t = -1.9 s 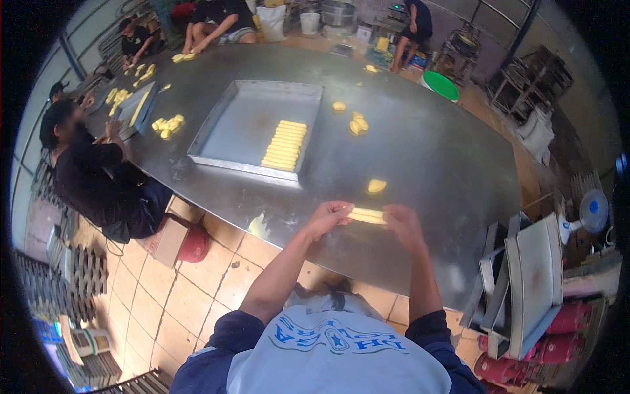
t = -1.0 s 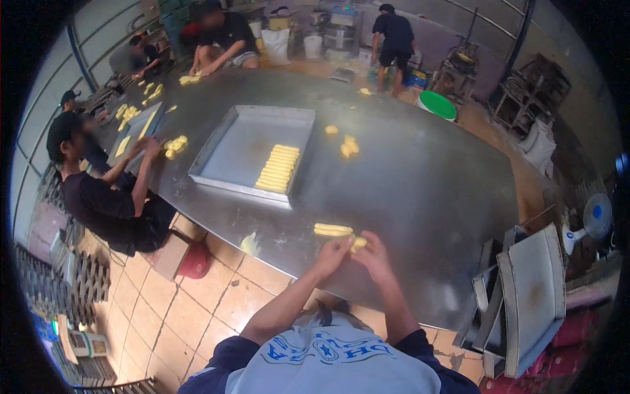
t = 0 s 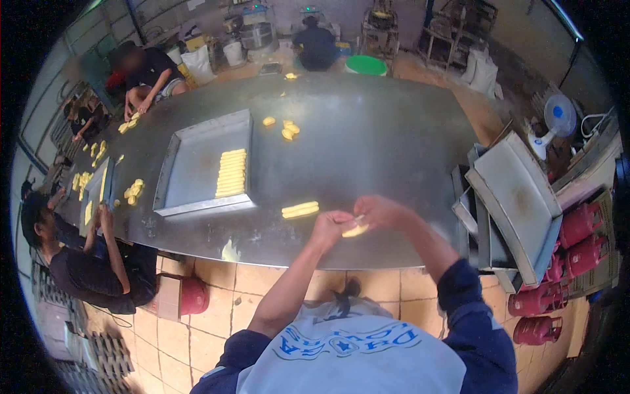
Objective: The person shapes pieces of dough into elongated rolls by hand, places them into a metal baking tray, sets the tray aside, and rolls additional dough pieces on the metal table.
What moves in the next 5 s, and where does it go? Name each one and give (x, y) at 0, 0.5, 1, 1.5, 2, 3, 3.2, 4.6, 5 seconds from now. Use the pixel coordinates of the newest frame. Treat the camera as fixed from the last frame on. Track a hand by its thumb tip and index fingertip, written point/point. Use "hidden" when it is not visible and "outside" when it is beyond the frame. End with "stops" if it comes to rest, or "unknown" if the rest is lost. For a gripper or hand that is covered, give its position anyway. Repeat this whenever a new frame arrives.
yellow dough piece: (355, 230) (353, 238) (352, 239) (353, 240) (351, 239) (351, 237) (348, 234) (355, 197) (355, 197)
left hand: (355, 225)/(353, 221) (347, 239)/(329, 232) (346, 238)/(328, 231) (344, 240)/(329, 232) (344, 240)/(326, 232) (345, 236)/(327, 229) (344, 231)/(327, 226) (290, 226)/(286, 216) (242, 237)/(238, 231)
right hand: (360, 225)/(356, 215) (366, 239)/(369, 230) (362, 236)/(372, 206) (362, 236)/(376, 199) (363, 236)/(374, 207) (356, 233)/(363, 203) (357, 225)/(365, 206) (291, 133)/(288, 126) (277, 127)/(282, 121)

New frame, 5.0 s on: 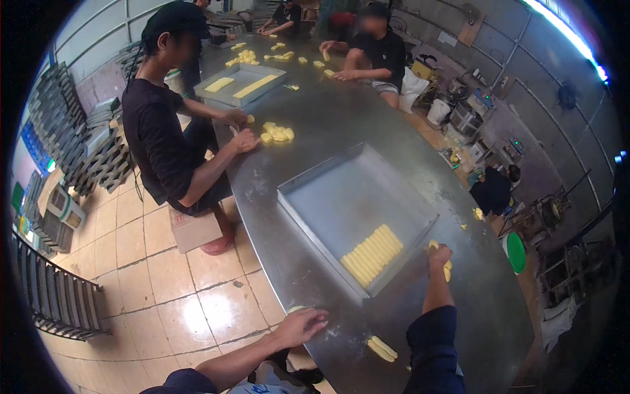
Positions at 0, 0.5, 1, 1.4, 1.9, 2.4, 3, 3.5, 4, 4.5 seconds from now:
yellow dough piece: (433, 246) (399, 372) outside outside outside stops
left hand: (327, 326)/(329, 314) (407, 362)/(405, 355) (413, 393)/(414, 387) outside outside/(382, 381) outside/(377, 381) outside/(380, 378) outside/(382, 377) outside/(381, 379) (376, 387)/(382, 376)
right hand: (433, 246)/(441, 245) (405, 369)/(407, 361) outside/(415, 392) outside outside/(413, 393) outside/(417, 392) outside/(413, 392) outside/(413, 384) outside/(417, 388) outside/(415, 380)

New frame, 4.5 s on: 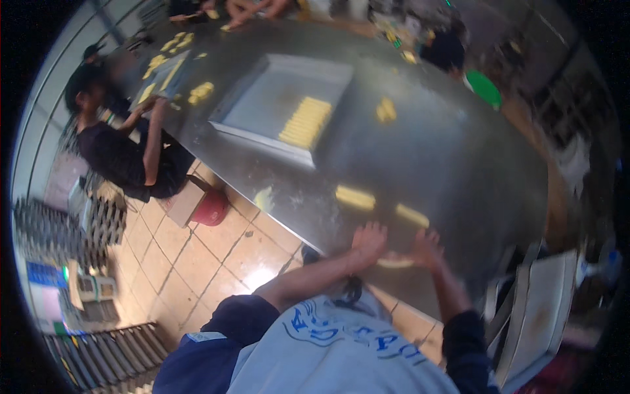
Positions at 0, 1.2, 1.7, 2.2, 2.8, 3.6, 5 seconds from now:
pair of yellow dough rolls: (355, 198) (355, 198) (355, 198) (355, 198) (355, 198) (355, 198) (312, 178)
yellow dough piece: (412, 215) (412, 215) (403, 237) (402, 246) (404, 234) (374, 237) (387, 242)
yellow dough piece: (396, 262) (393, 249) (394, 250) (398, 251) (403, 239) (373, 244) (386, 250)
left hand: (381, 248)/(381, 233) (389, 238)/(383, 221) (385, 232)/(384, 226) (382, 247)/(382, 238) (392, 242)/(394, 228) (359, 235)/(361, 226) (313, 178)/(318, 171)
right hand: (394, 262)/(424, 230) (412, 241)/(425, 232) (418, 241)/(418, 234) (415, 252)/(413, 244) (417, 247)/(418, 234) (396, 243)/(396, 239) (352, 177)/(357, 164)

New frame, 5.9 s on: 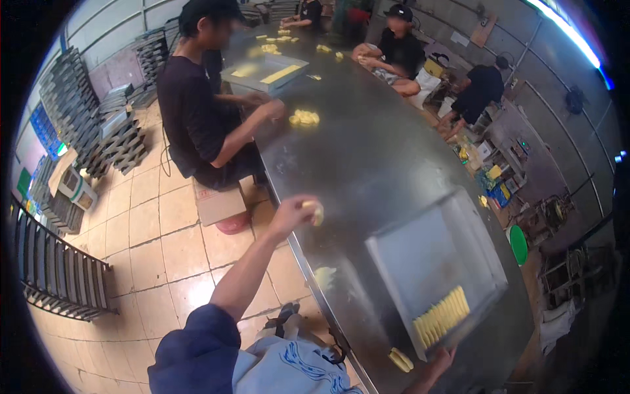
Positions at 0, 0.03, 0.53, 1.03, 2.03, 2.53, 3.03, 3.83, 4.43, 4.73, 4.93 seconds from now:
metal baking tray with dough rolls: (438, 273) (446, 279) (480, 330) (471, 325) (474, 321) stops
pair of yellow dough rolls: (314, 212) (320, 206) (300, 175) (302, 176) (302, 176) (302, 176) (305, 179) (310, 185) stops
yellow dough piece: (403, 358) (403, 358) (403, 358) (403, 358) (411, 322) (333, 222) stops
yellow dough piece: (399, 362) (399, 362) (399, 362) (399, 362) (407, 328) (329, 227) stops
clump of yellow dough pieces: (451, 246) (451, 246) (451, 246) (451, 246) (451, 246) (451, 246) (451, 246) (455, 244) (377, 283) (424, 307) (430, 291)
yellow dough piece: hidden hidden hidden hidden hidden hidden hidden hidden (371, 273) (374, 282) (387, 287)
left hand: (311, 208)/(312, 203) (313, 198)/(315, 194) (293, 179)/(283, 175) (397, 341)/(402, 323) (396, 314)/(397, 307) (291, 204)/(289, 200) (295, 187)/(296, 178) (247, 231)/(245, 223) (377, 264)/(376, 272) (380, 266)/(380, 276) (390, 266)/(393, 281)
right hand: (442, 342)/(453, 331) (445, 349)/(455, 339) (458, 382)/(459, 377) (456, 376)/(459, 375) (430, 331)/(429, 325) (353, 225)/(360, 224) (318, 183)/(312, 174) (447, 250)/(453, 245) (385, 288)/(388, 278) (430, 309)/(433, 300) (431, 295)/(437, 290)

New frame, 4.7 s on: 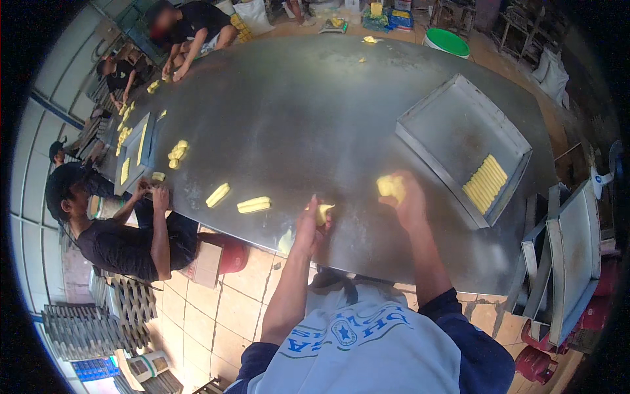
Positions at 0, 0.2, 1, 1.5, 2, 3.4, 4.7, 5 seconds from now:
clump of yellow dough pieces: (391, 186) (380, 168) (380, 173) stops
yellow dough piece: (324, 212) (335, 206) (355, 219) (369, 234) (369, 238) (368, 238) (369, 237) (366, 233)
left hand: (312, 196)/(325, 201) (315, 190)/(338, 194) (353, 216)/(355, 208) (365, 231)/(365, 226) (360, 237)/(347, 222) (361, 234)/(346, 220) stops
right hand: (394, 185)/(390, 175) (381, 173)/(383, 163) (357, 220)/(361, 205) (373, 231)/(375, 229) (387, 233)/(399, 214) (374, 234)/(392, 194) (375, 229)/(393, 197) (378, 230)/(396, 199)

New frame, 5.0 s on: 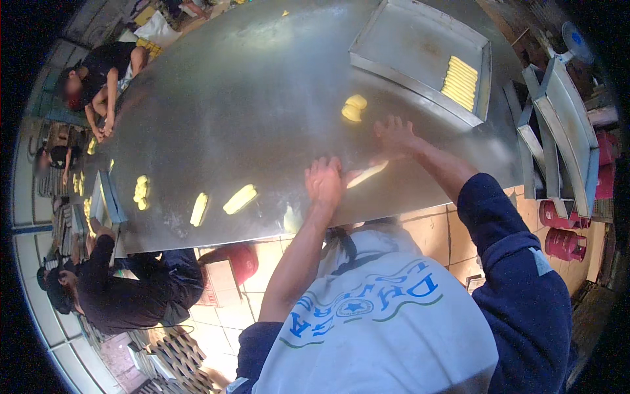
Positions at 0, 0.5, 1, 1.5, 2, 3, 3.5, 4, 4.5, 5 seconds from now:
pair of yellow dough rolls: (199, 209) (199, 209) (199, 209) (199, 209) (204, 206) (165, 212) (177, 222) stops
yellow dough piece: (366, 174) (372, 166) (232, 180) (197, 201) (202, 201) (162, 213) (173, 219) stops
left hand: (359, 175)/(339, 170) (361, 175)/(349, 167) (233, 195)/(233, 186) (196, 215)/(193, 210) (213, 214)/(197, 203) (187, 240)/(193, 233) (205, 242)/(210, 237) (257, 182)/(261, 178) (299, 194)/(295, 189) unknown
right hand: (376, 167)/(379, 129) (382, 155)/(385, 144) (248, 161)/(239, 157) (206, 185)/(201, 183) (215, 197)/(203, 193) (160, 206)/(165, 199) (280, 156)/(281, 148) (456, 93)/(455, 93) (451, 66)/(442, 61) (451, 69)/(446, 67)

